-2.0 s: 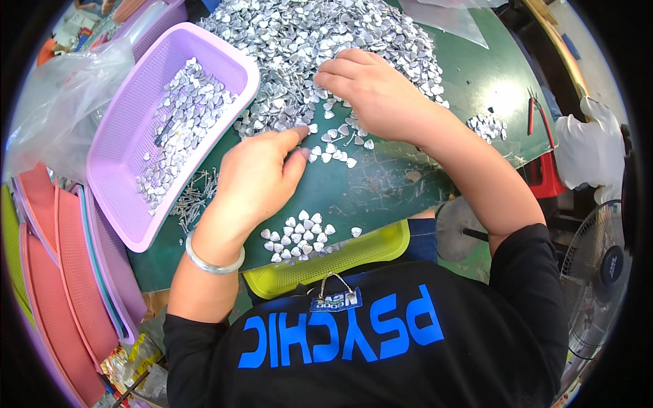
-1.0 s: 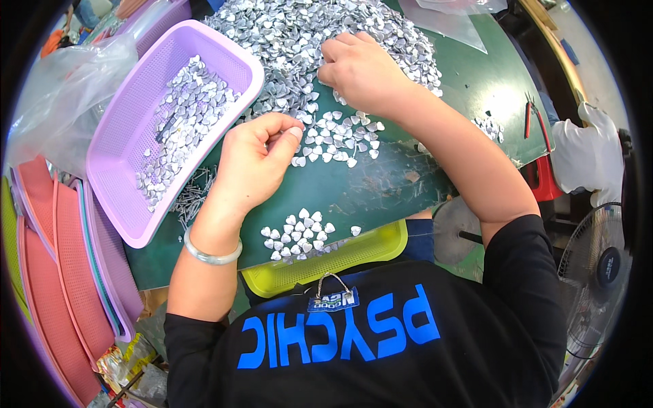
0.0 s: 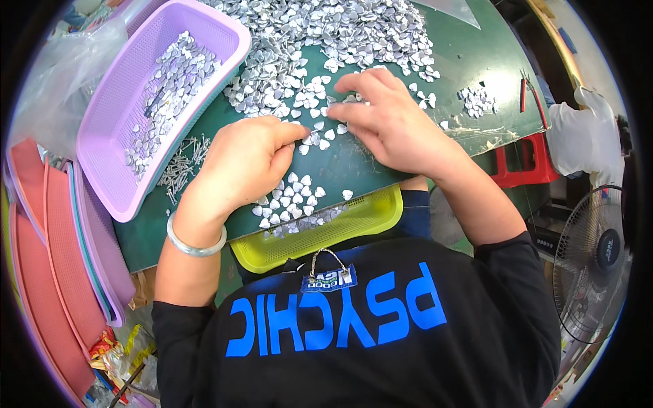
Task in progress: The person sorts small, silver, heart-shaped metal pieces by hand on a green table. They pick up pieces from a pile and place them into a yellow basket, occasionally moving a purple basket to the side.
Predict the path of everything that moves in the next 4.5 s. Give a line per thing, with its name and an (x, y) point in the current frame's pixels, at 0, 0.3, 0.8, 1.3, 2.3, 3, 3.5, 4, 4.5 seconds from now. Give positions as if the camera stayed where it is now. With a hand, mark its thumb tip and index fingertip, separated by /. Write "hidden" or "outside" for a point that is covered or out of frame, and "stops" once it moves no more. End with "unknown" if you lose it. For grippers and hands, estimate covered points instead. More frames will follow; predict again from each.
thin metal pin: hidden hidden (310, 127) (314, 129) (312, 109) (212, 153) hidden hidden hidden
left hand: (285, 146)/(302, 133) (279, 162)/(297, 141) (278, 169)/(293, 157) (302, 129)/(301, 125) (308, 114)/(308, 124) (215, 157)/(211, 154) (281, 158)/(283, 144) (295, 157)/(293, 146) (287, 163)/(286, 148)
right hand: (353, 125)/(337, 114) (352, 131)/(344, 124) (335, 125)/(330, 124) (358, 117)/(362, 113) (321, 114)/(325, 106) (325, 129)/(322, 126) (451, 46)/(452, 44) (334, 130)/(326, 119) (333, 136)/(328, 131)

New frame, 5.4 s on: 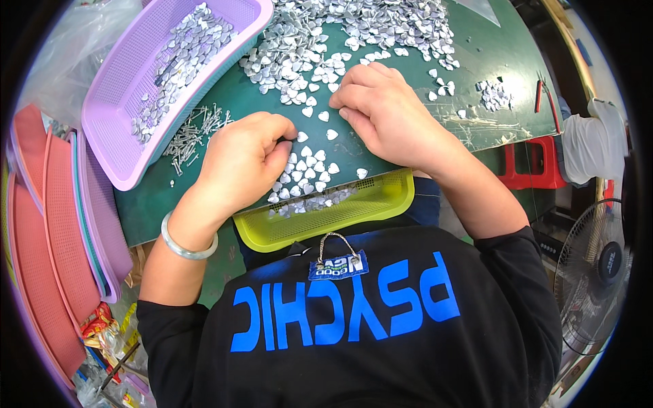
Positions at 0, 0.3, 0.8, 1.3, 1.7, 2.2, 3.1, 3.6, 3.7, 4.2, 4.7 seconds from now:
silver heart-shaped piece: hidden hidden hidden (299, 101) (302, 106) (296, 113) (284, 125) (284, 126) (286, 125) (296, 122) (296, 122)
left hand: (282, 146)/(292, 138) (281, 144)/(299, 130) (282, 129)/(296, 116) (285, 109)/(288, 98) (286, 107)/(287, 104) (265, 122)/(269, 114) (257, 109)/(267, 98) (254, 111)/(266, 103) (254, 112)/(268, 102) (258, 111)/(280, 93) (261, 117)/(285, 103)
right hand: (348, 114)/(340, 110) (343, 125)/(326, 119) (330, 122)/(326, 111) (312, 101)/(308, 94) (329, 116)/(325, 111) (316, 104)/(315, 104) (291, 122)/(293, 121) (291, 126)/(292, 124) (292, 120)/(294, 119) (333, 109)/(317, 106) (323, 92)/(315, 84)

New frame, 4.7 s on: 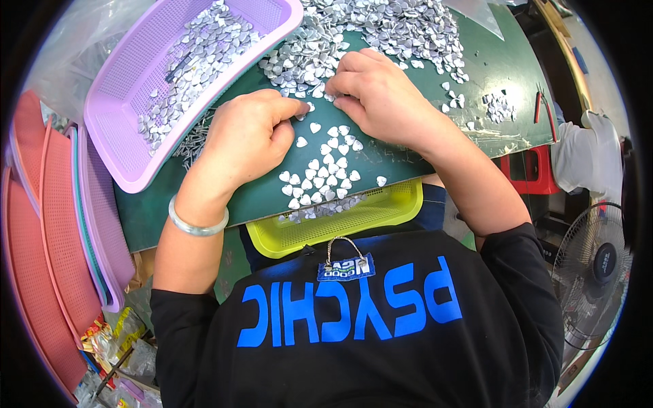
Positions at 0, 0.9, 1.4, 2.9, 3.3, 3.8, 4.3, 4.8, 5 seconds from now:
left hand: (280, 120)/(305, 107) (290, 117)/(314, 99) (288, 120)/(305, 113) (281, 114)/(293, 104) (298, 117)/(308, 107) (290, 107)/(293, 100) (297, 128)/(294, 124) (345, 139)/(366, 126) (351, 140)/(369, 132)
right hand: (342, 98)/(334, 90) (356, 104)/(348, 100) (334, 97)/(334, 94) (369, 97)/(370, 97) (361, 117)/(363, 114) (321, 117)/(315, 111) (499, 88)/(501, 86) (453, 96)/(452, 89) (410, 120)/(408, 114)

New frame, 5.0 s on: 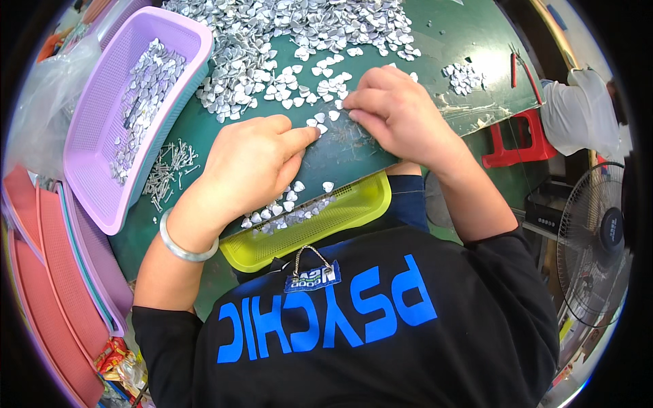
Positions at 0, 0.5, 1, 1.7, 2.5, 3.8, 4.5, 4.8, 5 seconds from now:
silver heart-shaped piece: hidden hidden hidden (328, 126) (329, 127) (322, 145) (318, 155) stops
left hand: (294, 149)/(311, 137) (294, 152)/(299, 142) (301, 145)/(297, 141) (277, 128)/(283, 116) (260, 131)/(274, 122) (255, 127)/(267, 117) (229, 172)/(239, 151) (272, 142)/(276, 125) (273, 129)/(273, 123)
right hand: (357, 113)/(353, 108) (337, 121)/(329, 112) (325, 114)/(323, 107) (337, 124)/(333, 117) (340, 126)/(339, 122) (347, 143)/(334, 138) (344, 137)/(332, 120) (353, 136)/(328, 125) (364, 125)/(341, 115)

